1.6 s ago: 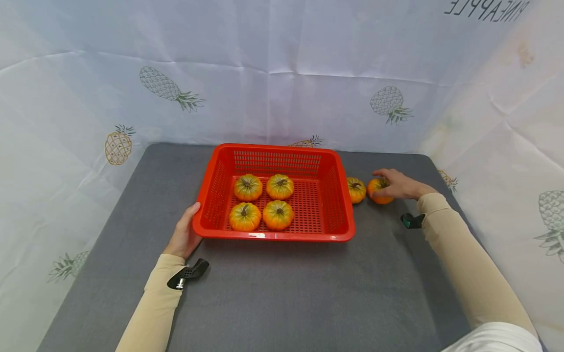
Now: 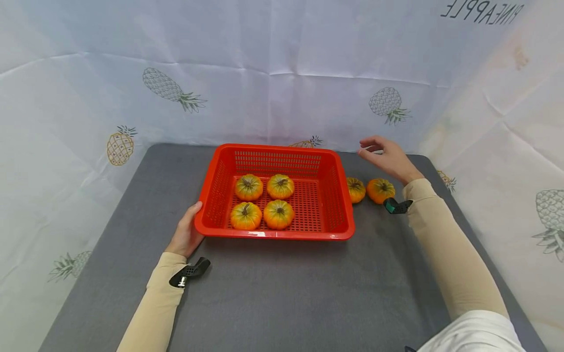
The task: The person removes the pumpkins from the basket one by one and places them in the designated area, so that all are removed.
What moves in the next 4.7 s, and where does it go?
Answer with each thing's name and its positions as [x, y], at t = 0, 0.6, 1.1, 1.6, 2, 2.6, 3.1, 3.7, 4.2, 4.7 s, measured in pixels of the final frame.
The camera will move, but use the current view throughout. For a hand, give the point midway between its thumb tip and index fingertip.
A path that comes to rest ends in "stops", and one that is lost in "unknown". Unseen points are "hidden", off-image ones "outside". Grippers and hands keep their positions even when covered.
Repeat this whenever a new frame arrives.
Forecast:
right hand: [362, 147] [344, 135] [334, 134] [317, 133] [302, 135] [284, 141] [275, 147] [271, 158] [269, 169] [269, 178]

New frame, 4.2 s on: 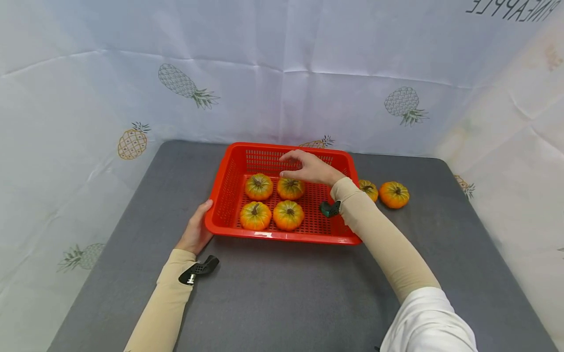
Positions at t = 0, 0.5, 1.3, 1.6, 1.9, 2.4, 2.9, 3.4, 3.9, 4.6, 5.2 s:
right hand: [280, 168] [279, 177] [280, 184] stops

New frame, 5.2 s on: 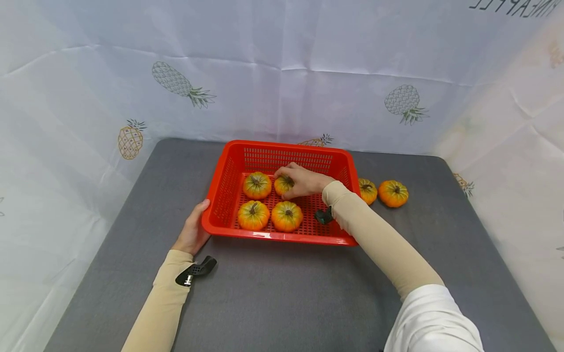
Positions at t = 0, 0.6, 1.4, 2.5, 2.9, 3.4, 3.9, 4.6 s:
small orange pumpkin: [285, 185] [285, 185] [285, 181] [298, 173] [313, 167] [333, 162] [345, 157] [369, 152]
right hand: [277, 189] [276, 190] [276, 184] [289, 176] [303, 169] [323, 163] [334, 157] [361, 150]

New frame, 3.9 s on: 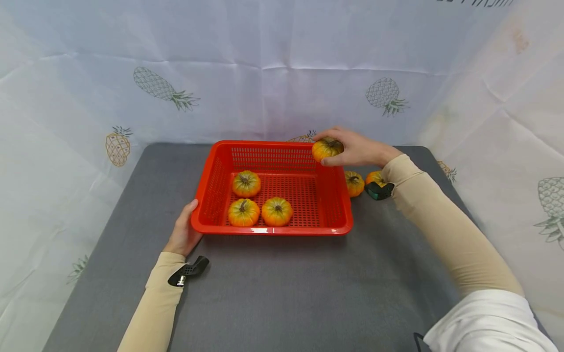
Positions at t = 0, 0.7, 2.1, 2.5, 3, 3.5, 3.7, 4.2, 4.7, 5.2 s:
small orange pumpkin: [327, 151] [350, 145] [380, 145] [386, 147] [394, 149] [399, 155] [403, 157] [408, 162] [413, 169] [412, 176]
right hand: [317, 152] [342, 143] [373, 142] [379, 143] [387, 145] [393, 150] [396, 152] [402, 158] [406, 165] [404, 171]

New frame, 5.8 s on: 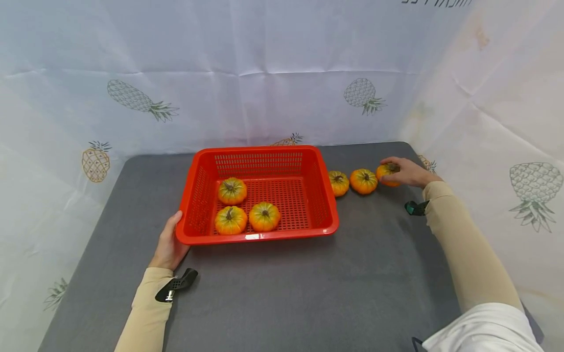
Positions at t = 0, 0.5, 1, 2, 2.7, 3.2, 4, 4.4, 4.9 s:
right hand: [383, 171] [384, 173] [383, 173] [385, 169] [384, 152] [379, 144] [358, 138] [350, 139] [333, 140]

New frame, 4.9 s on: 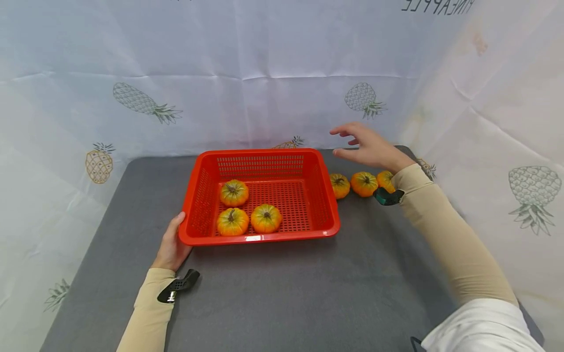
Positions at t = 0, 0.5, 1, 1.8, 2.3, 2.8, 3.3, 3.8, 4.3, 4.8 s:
right hand: [334, 143] [314, 146] [298, 151] [274, 162] [264, 171] [257, 182] [253, 195] [253, 205] [255, 210] [256, 215]

